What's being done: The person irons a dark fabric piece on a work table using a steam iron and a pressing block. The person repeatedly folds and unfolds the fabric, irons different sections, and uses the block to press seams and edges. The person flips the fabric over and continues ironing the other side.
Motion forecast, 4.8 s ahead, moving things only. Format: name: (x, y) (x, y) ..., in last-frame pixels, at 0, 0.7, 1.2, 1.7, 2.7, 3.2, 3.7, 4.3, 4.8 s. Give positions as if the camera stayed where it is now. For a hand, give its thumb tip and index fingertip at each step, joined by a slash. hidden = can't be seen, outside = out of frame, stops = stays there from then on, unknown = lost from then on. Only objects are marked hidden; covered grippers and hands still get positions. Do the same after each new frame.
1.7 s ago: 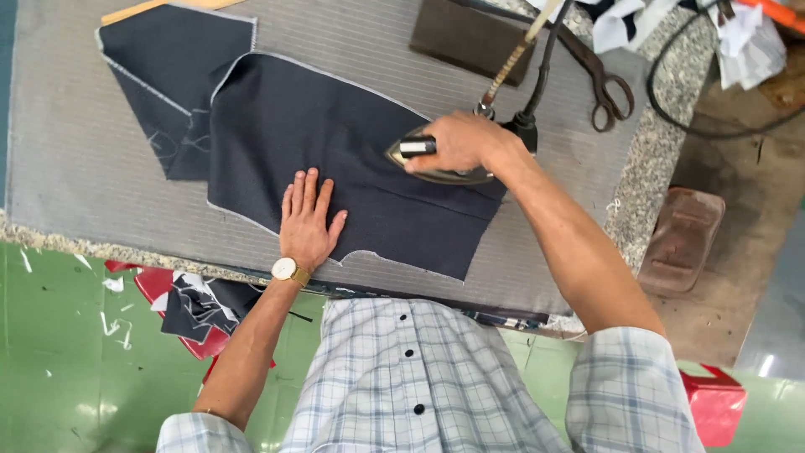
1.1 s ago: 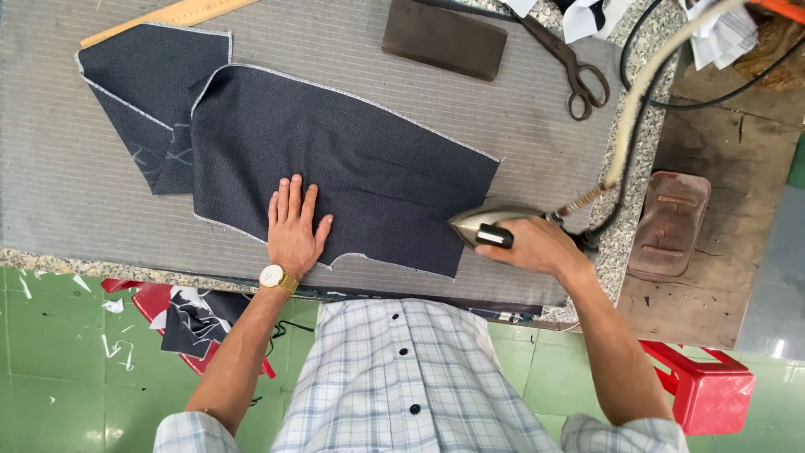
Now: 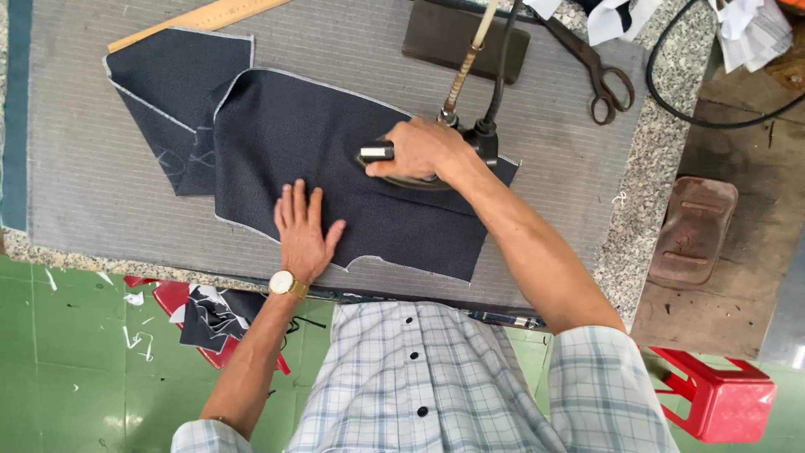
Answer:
steam iron with black handle: (421, 159) (463, 217) (533, 269) (587, 264) (580, 257) (472, 206) (423, 193) (460, 278) (485, 227)
dark rectangular pressing block: (465, 43) (465, 43) (473, 55) (467, 184) (489, 144) stops
left hand: (344, 220)/(318, 189) (436, 96)/(450, 23) (454, 93)/(455, 25) (445, 203)/(471, 158) (373, 192)/(374, 165) (364, 216)/(364, 186) (331, 206)/(313, 172) (331, 207)/(315, 173) (380, 193)/(375, 146)
right hand: (367, 171)/(392, 166) (409, 227)/(438, 223) (490, 269)/(507, 277) (565, 241)/(580, 263) (560, 246)/(582, 230) (425, 217)/(438, 197) (369, 214)/(385, 200) (414, 317)/(429, 301) (462, 215)/(481, 206)

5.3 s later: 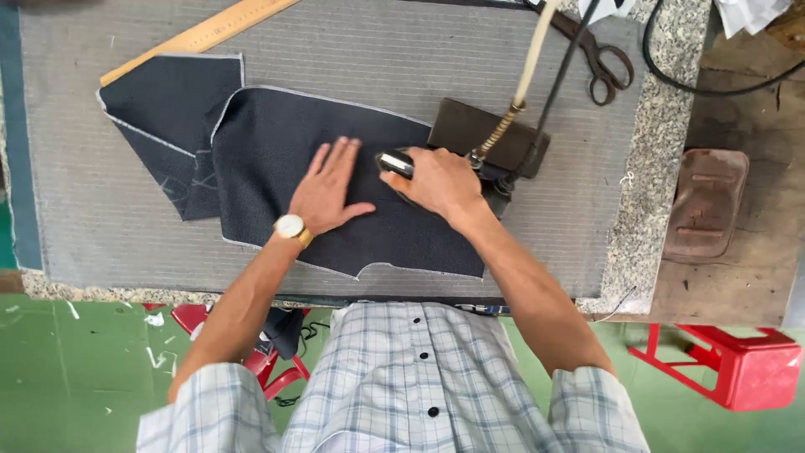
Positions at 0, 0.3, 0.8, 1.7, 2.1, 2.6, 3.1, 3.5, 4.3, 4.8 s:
steam iron with black handle: (440, 176) (426, 177) (504, 234) (398, 185) (409, 217) (472, 280) (491, 232) (424, 172) (430, 239) (501, 289)
left hand: (379, 210)/(357, 145) (338, 195)/(311, 143) (368, 208)/(348, 152) (323, 208)/(280, 162) (306, 203)/(273, 166) (332, 211)/(309, 176) (367, 210)/(350, 165) (366, 218)/(341, 157) (447, 154)/(449, 93) (481, 174)/(509, 123)
right hand: (385, 175)/(408, 166) (373, 175)/(393, 171) (465, 244)/(490, 240) (342, 211)/(368, 202) (357, 249)/(380, 238) (430, 313)/(446, 301) (458, 228)/(481, 224) (364, 177)/(388, 180) (376, 263)/(398, 243) (451, 302)/(466, 289)

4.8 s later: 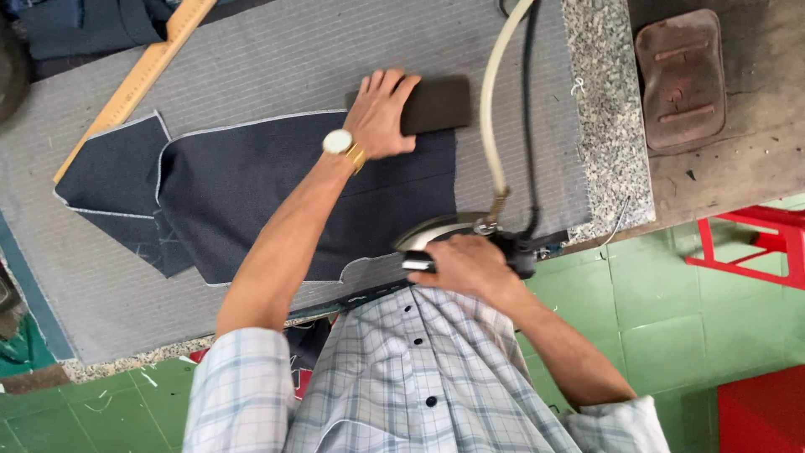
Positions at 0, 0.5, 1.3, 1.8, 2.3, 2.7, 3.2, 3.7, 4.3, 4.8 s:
steam iron with black handle: (460, 249) (539, 203) (539, 192) (483, 157) (400, 134) (344, 142) (389, 168) (516, 193) (707, 162) (733, 62)
dark rectangular pressing block: (410, 107) (399, 190) (399, 258) (399, 258) (399, 258) (399, 258) (402, 261) (382, 172) (408, 166) (412, 169)
left hand: (413, 141)/(417, 80) (395, 218)/(407, 164) (430, 161)/(437, 125) (427, 125)/(434, 89) (333, 201)/(297, 137) (308, 203)/(270, 163) (396, 282)/(399, 237) (379, 202)/(374, 149) (398, 195)/(400, 141) (401, 197)/(403, 140)
right hand: (410, 279)/(428, 260) (503, 200)/(530, 206) (506, 187)/(533, 191) (443, 174)/(471, 170) (362, 166)/(392, 160) (300, 181)/(327, 169) (344, 193)/(375, 186) (463, 211)/(487, 205) (663, 124)/(695, 155) outside/(753, 37)

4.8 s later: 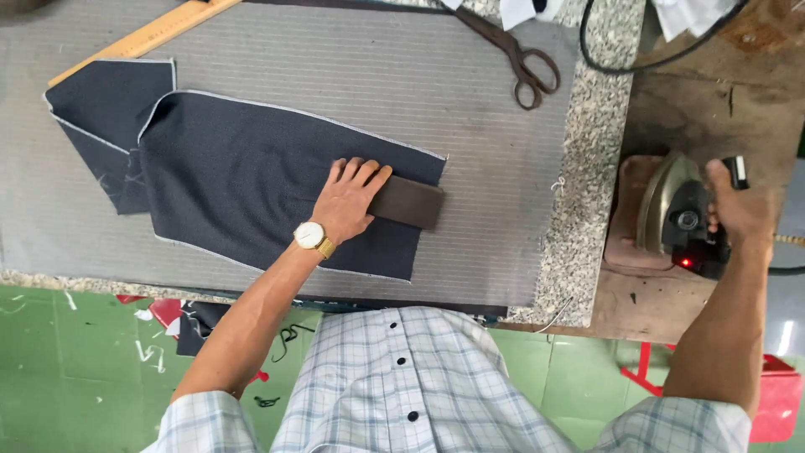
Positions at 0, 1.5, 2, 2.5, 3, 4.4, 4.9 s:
dark rectangular pressing block: (390, 198) (367, 50) stops
dark fabric trouser panel: (249, 176) (249, 179) (245, 261) (171, 115) (296, 164) (290, 122) (274, 194)
left hand: (370, 219)/(389, 170) (334, 244)/(329, 248) (501, 333)/(514, 346) outside (113, 207)/(126, 210) outside (38, 251)/(55, 251)
right hand: (713, 161)/(715, 199) (440, 236)/(444, 249) (388, 236)/(413, 230) (491, 199)/(485, 188) (426, 216)/(422, 194) (588, 188)/(582, 171) (488, 262)/(486, 251)

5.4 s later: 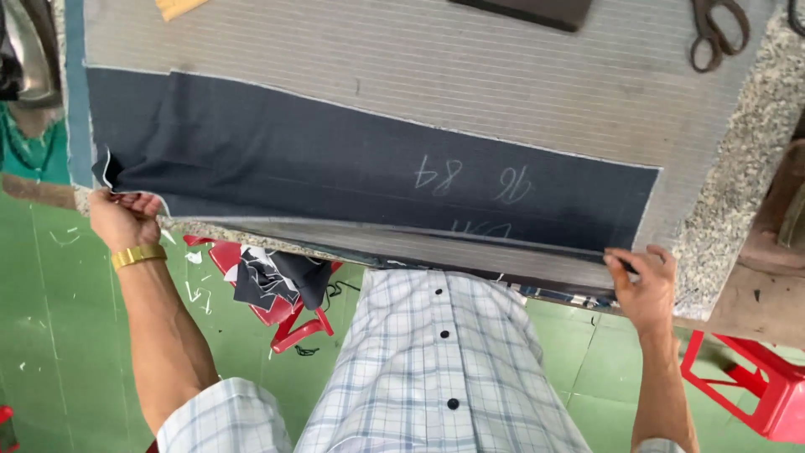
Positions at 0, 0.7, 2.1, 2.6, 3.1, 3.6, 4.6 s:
dark fabric trouser panel: (365, 170) (365, 149) (352, 150) stops
left hand: (113, 193)/(118, 200) (87, 104)/(113, 100) (359, 167)/(333, 129) (359, 171)/(335, 134) (412, 191)/(398, 151) (409, 188)/(395, 150) (463, 204)/(460, 163)
right hand: (610, 260)/(611, 255) (637, 181)/(640, 178) (581, 210)/(617, 185) (584, 209)/(619, 185) (585, 208)/(621, 186) (585, 207)/(621, 186) (597, 210)/(627, 189)

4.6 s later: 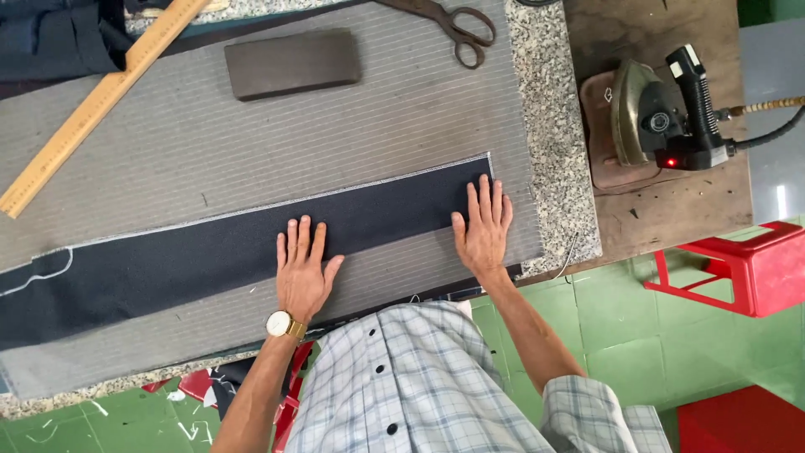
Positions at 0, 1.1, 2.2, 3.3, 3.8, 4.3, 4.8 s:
steam iron with black handle: (662, 118) (662, 118) (661, 130) (479, 219) (463, 234) (344, 269) (444, 234)
left hand: (343, 257)/(324, 225) (354, 254)/(331, 222) (350, 284)/(318, 256) (326, 272)/(287, 246) (283, 292)/(249, 262) (219, 294)/(175, 280) (147, 299)/(111, 288)
right hand: (453, 213)/(469, 184) (450, 213)/(470, 183) (658, 104)/(675, 112) (447, 233)/(460, 215) (432, 252)/(447, 243) (303, 315)/(317, 291) (411, 256)/(422, 241)

